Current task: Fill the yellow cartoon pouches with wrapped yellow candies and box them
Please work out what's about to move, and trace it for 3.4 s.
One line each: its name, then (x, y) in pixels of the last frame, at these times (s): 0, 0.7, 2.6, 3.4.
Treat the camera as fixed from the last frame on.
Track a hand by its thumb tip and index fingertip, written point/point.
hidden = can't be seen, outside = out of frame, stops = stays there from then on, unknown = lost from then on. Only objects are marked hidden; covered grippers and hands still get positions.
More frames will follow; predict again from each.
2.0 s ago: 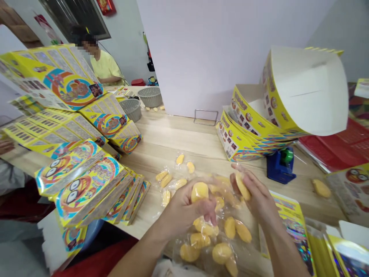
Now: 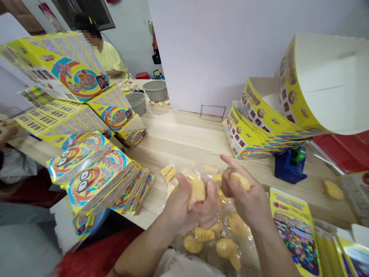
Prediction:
pile of wrapped yellow candies: (210, 219) (204, 207) (207, 216) (213, 223)
left hand: (180, 171)/(213, 200) (208, 200)/(218, 200) (125, 223)/(125, 232) (204, 192)/(200, 175)
right hand: (231, 176)/(222, 158) (223, 205)/(228, 182) (240, 235)/(242, 217) (224, 217)/(220, 202)

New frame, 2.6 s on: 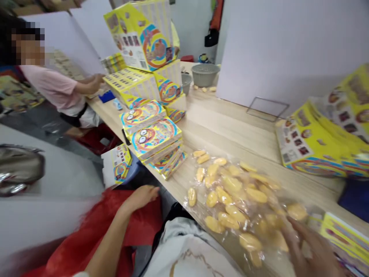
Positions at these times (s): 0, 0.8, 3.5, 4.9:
pile of wrapped yellow candies: (239, 204) (258, 208) (302, 209) (248, 145)
wrapped yellow candy: hidden (251, 171) (267, 183) hidden
left hand: (164, 180)/(161, 186) (267, 174)/(258, 159) (270, 175)/(270, 196) (239, 181)/(244, 171)
right hand: (281, 233)/(284, 220) (276, 207)/(273, 192) (331, 227)/(307, 203) outside

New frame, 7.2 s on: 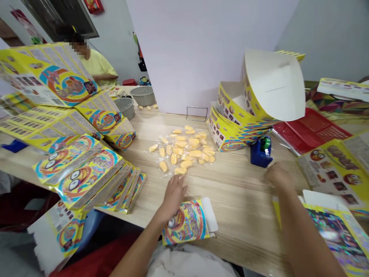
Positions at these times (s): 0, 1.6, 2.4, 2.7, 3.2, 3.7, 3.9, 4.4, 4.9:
yellow cartoon candy box: (187, 222) (188, 223) (185, 214) (188, 219) (188, 222) (190, 221) (189, 220) (184, 220) (184, 220)
wrapped yellow candy: hidden (240, 200) (212, 180) (210, 171) hidden hidden hidden hidden hidden
wrapped yellow candy: hidden (208, 188) (208, 188) (208, 188) (208, 188) (208, 188) (208, 188) (208, 188) (203, 177)
wrapped yellow candy: hidden hidden hidden hidden hidden hidden hidden (220, 190) (245, 194)
left hand: (186, 187)/(187, 178) (186, 224)/(188, 197) (180, 207)/(171, 183) (187, 198)/(187, 193) (183, 191)/(185, 183) (181, 187)/(182, 182) (179, 187)/(180, 181) (190, 187)/(200, 181) (202, 165)/(218, 178)
right hand: (262, 160)/(263, 160) (220, 202)/(219, 198) (212, 188)/(213, 181) (208, 178)/(210, 174) (193, 189)/(188, 192) (185, 175)/(183, 167) (183, 193)/(186, 194) (215, 192)/(223, 191) (245, 186)/(234, 182)

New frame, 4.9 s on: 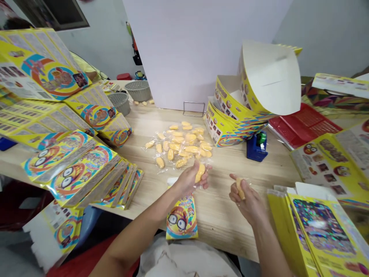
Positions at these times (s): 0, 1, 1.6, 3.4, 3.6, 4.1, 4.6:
yellow cartoon candy box: (182, 215) (182, 217) (173, 218) (173, 218) (173, 218) (180, 217) (182, 219)
wrapped yellow candy: (200, 172) hidden (163, 183) hidden hidden hidden hidden
wrapped yellow candy: (240, 188) (176, 181) (212, 159) (177, 176) (173, 169) (176, 170) hidden
left hand: (198, 160)/(214, 172) (166, 183)/(168, 181) (170, 179)/(179, 173) (173, 178)/(175, 175) (170, 172)/(174, 173) (179, 189)/(180, 192) (174, 187)/(177, 187)
right hand: (240, 180)/(230, 176) (181, 181)/(176, 179) (197, 158)/(202, 156) (177, 172)/(177, 170) (172, 172)/(171, 166) (171, 173)/(173, 170) (178, 190)/(182, 193)

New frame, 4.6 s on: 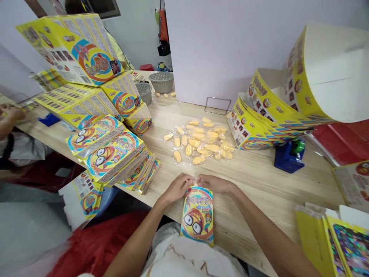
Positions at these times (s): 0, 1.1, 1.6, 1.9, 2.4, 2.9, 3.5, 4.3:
yellow cartoon candy box: (198, 215) (202, 215) (203, 215) (206, 219) (204, 215) (201, 212) (200, 206) (212, 220)
left hand: (192, 182)/(193, 182) (194, 186)/(197, 191) (200, 183)/(199, 184) (202, 198)/(205, 192) (203, 191)/(199, 191) (200, 188)/(196, 188) (208, 187)/(204, 184) (219, 211)/(211, 196)
right hand: (196, 186)/(199, 189) (211, 188)/(208, 182) (209, 189)/(208, 185) (218, 200)/(214, 198) (240, 177)/(234, 178) (299, 156)/(296, 154) (245, 180)/(244, 180) (219, 192)/(200, 170)

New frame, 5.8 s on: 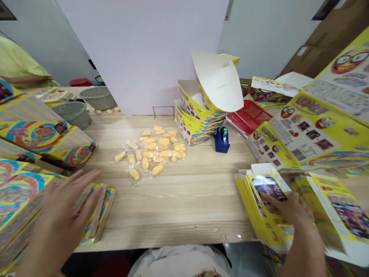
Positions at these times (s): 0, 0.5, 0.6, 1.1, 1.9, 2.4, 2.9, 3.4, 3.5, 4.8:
yellow cartoon candy box: (274, 202) (181, 189) (161, 197) (149, 220) (147, 224) (160, 221) (155, 226) (158, 228) (158, 231) (144, 220)
left hand: (98, 196)/(101, 176) (171, 194)/(169, 179) (167, 187)/(162, 181) (155, 190)/(154, 206) (159, 198)/(159, 213) (157, 203)/(155, 184) (152, 195)/(156, 197) (159, 201)/(157, 185) (158, 201)/(161, 187) (140, 186)/(143, 188)
right hand: (260, 191)/(288, 192) (202, 203)/(198, 199) (180, 204)/(176, 203) (162, 216)/(162, 197) (160, 219)/(156, 204) (178, 195)/(184, 177) (175, 190)/(171, 188) (173, 188)/(171, 191) (177, 194)/(170, 196) (225, 150)/(223, 151)

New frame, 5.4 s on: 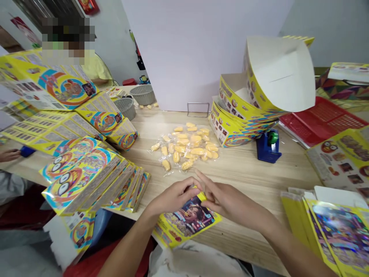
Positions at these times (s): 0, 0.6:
yellow cartoon candy box: (186, 221) (201, 192)
left hand: (198, 189)/(202, 194) (195, 200)/(191, 196)
right hand: (208, 202)/(196, 170) (213, 200)/(205, 180)

